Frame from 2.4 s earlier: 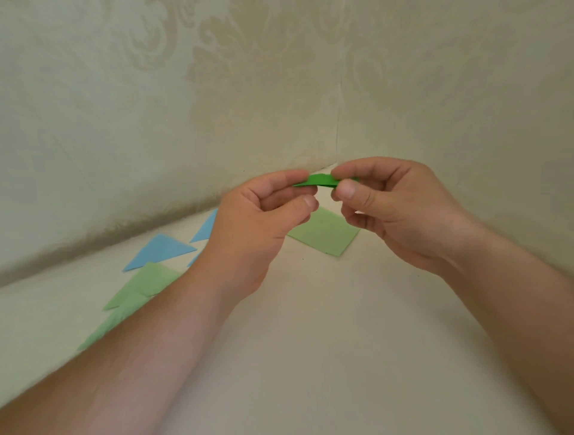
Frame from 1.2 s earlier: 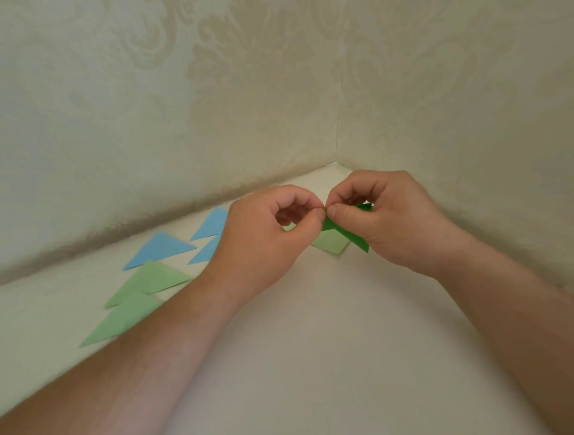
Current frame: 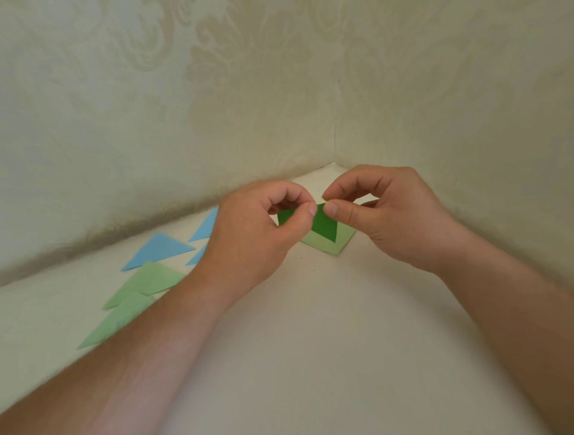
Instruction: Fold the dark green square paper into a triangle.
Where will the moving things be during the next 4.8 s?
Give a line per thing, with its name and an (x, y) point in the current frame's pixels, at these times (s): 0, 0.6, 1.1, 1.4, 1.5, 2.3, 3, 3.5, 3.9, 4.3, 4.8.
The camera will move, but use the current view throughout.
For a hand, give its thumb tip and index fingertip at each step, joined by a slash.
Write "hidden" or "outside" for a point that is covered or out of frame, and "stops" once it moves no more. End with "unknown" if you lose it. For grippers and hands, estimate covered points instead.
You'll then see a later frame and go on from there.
dark green paper: (317, 220) (320, 202) (313, 175) (338, 197) (335, 199) (315, 210) (313, 204) (314, 203) (312, 183) (324, 161) (323, 161)
left hand: (310, 206)/(314, 213) (297, 187)/(300, 193) (316, 206)/(310, 190) (316, 231)/(327, 202) (312, 231)/(327, 202) (296, 186)/(298, 182) (302, 200)/(307, 173) (300, 202)/(301, 170) (305, 208)/(304, 173) (320, 213)/(315, 188) (312, 202)/(308, 186)
right hand: (325, 205)/(327, 204) (340, 187)/(343, 197) (338, 177)/(337, 185) (346, 167)/(324, 161) (344, 177)/(326, 163) (320, 226)/(322, 200) (337, 190)/(341, 187) (333, 217)/(314, 203) (328, 211)/(323, 197) (337, 192)/(339, 182) (330, 200)/(338, 186)

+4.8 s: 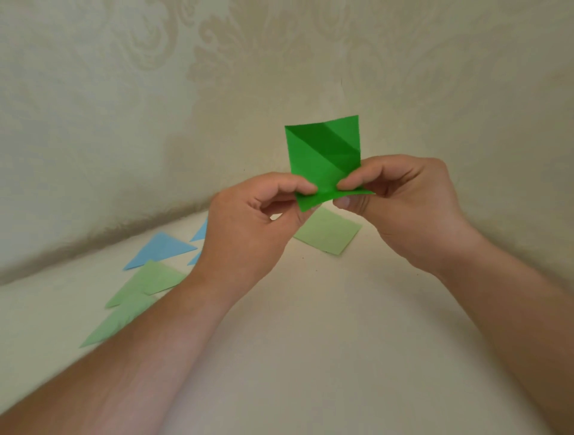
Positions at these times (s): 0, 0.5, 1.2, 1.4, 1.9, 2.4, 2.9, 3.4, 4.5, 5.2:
dark green paper: (326, 161) (326, 152) (324, 169) (323, 171) (321, 209) (327, 222) (324, 217) (319, 217) (327, 213) (297, 187)
left hand: (314, 202)/(311, 187) (305, 191)/(304, 184) (300, 197)/(305, 188) (311, 207)/(315, 189) (307, 200)/(313, 202) (314, 213)/(315, 218) (310, 212)/(313, 217) (303, 209)/(306, 213) (292, 195)/(295, 202) (299, 201)/(281, 163)
right hand: (332, 201)/(341, 187) (333, 187)/(342, 184) (340, 185)/(362, 178) (347, 186)/(354, 178) (327, 198)/(325, 201) (330, 214)/(328, 221) (335, 213)/(330, 215) (333, 206)/(330, 210) (352, 188)/(352, 194) (340, 181)/(334, 170)

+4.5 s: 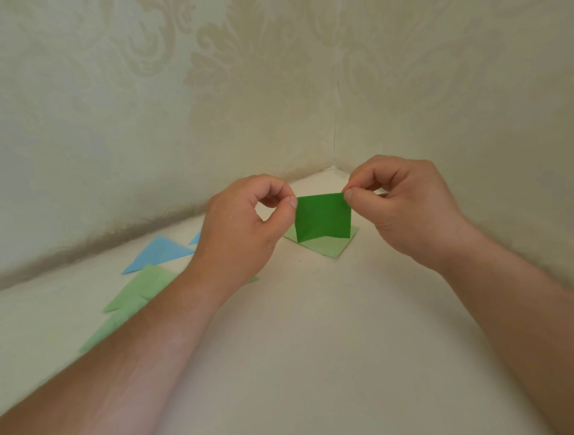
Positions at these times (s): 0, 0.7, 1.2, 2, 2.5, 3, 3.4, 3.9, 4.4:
dark green paper: (323, 216) (294, 191) (301, 196) (317, 225) (337, 215) (340, 216) (337, 220) (344, 219) (337, 220)
left hand: (288, 199)/(292, 206) (296, 204)/(278, 167) (303, 204)/(291, 181) (318, 220)/(299, 201) (320, 238)/(320, 203) (323, 247)/(319, 208) (315, 228)/(315, 204) (309, 217)/(312, 207) (310, 212)/(307, 190)
right hand: (348, 191)/(348, 198) (336, 185)/(330, 174) (325, 212)/(323, 206) (330, 203)/(317, 184) (337, 200)/(330, 194) (341, 199)/(331, 194) (337, 205)/(326, 196) (334, 201)/(328, 176) (320, 218)/(324, 207)

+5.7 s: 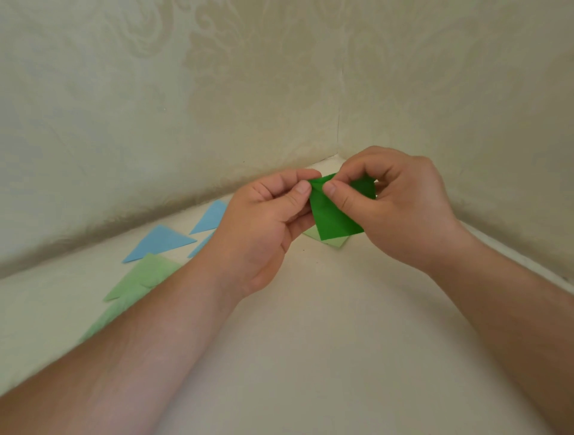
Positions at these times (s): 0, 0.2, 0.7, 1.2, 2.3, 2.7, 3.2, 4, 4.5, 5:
dark green paper: (341, 207) (344, 208) (342, 213) (338, 213) (340, 218) (340, 223) (341, 228) (341, 220) (343, 207) (319, 187)
left hand: (304, 190)/(319, 180) (321, 194)/(324, 181) (317, 196)/(320, 183) (314, 195)/(318, 179) (313, 196)/(315, 187) (311, 198)/(319, 188) (316, 207)/(315, 178) (320, 207)/(324, 210) (305, 208)/(321, 217) (297, 196)/(306, 187)
right hand: (326, 183)/(332, 189) (327, 183)/(337, 190) (326, 187)/(335, 193) (330, 196)/(336, 174) (329, 204)/(328, 177) (330, 206)/(327, 180) (328, 218)/(320, 197) (333, 221)/(330, 223) (341, 213)/(337, 215) (356, 176)/(342, 150)

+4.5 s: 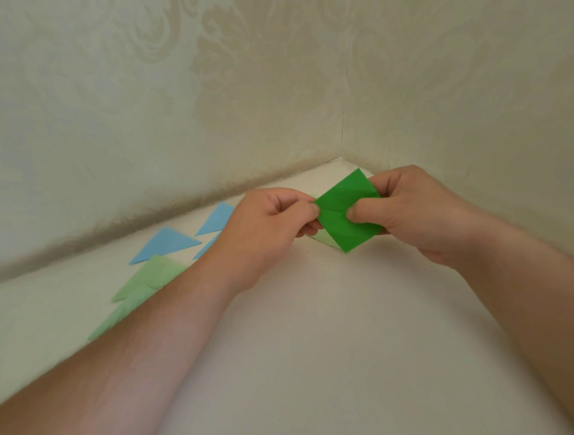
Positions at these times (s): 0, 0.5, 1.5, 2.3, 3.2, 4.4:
dark green paper: (348, 210) (324, 190) (341, 191) (354, 201) (342, 191) (330, 212)
left hand: (310, 211)/(325, 219) (301, 198)/(310, 190) (326, 216)/(328, 201) (331, 220)/(337, 210) (309, 206)/(319, 199) (319, 206)/(322, 211)
right hand: (346, 216)/(342, 217) (361, 178)/(347, 153) (342, 190)/(357, 166) (346, 178)/(345, 193) (334, 205)/(330, 184) (338, 205)/(334, 208)

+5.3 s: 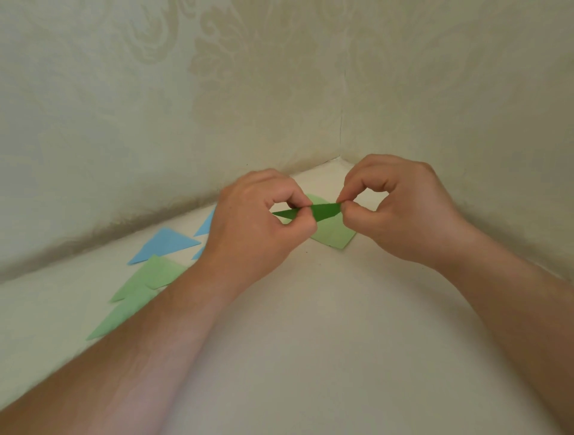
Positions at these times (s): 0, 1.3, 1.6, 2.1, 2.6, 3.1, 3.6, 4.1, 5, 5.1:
dark green paper: (318, 212) (331, 215) (332, 214) (339, 207) (331, 206) (332, 212) (319, 201) (331, 203) (328, 214) (328, 218)
left hand: (301, 208)/(306, 211) (312, 209)/(324, 207) (310, 206)/(321, 207) (302, 199)/(313, 195) (297, 191)/(311, 188) (319, 200)/(325, 191) (313, 200)/(319, 196) (317, 203)/(322, 197) (318, 203)/(326, 204) (317, 206)/(325, 207)
right hand: (346, 203)/(342, 205) (338, 205)/(338, 209) (341, 202)/(341, 208) (345, 199)/(344, 204) (344, 198)/(344, 199) (333, 197)/(330, 198) (348, 188)/(347, 191) (341, 207)/(333, 201) (331, 203)/(331, 204) (332, 205)/(333, 209)

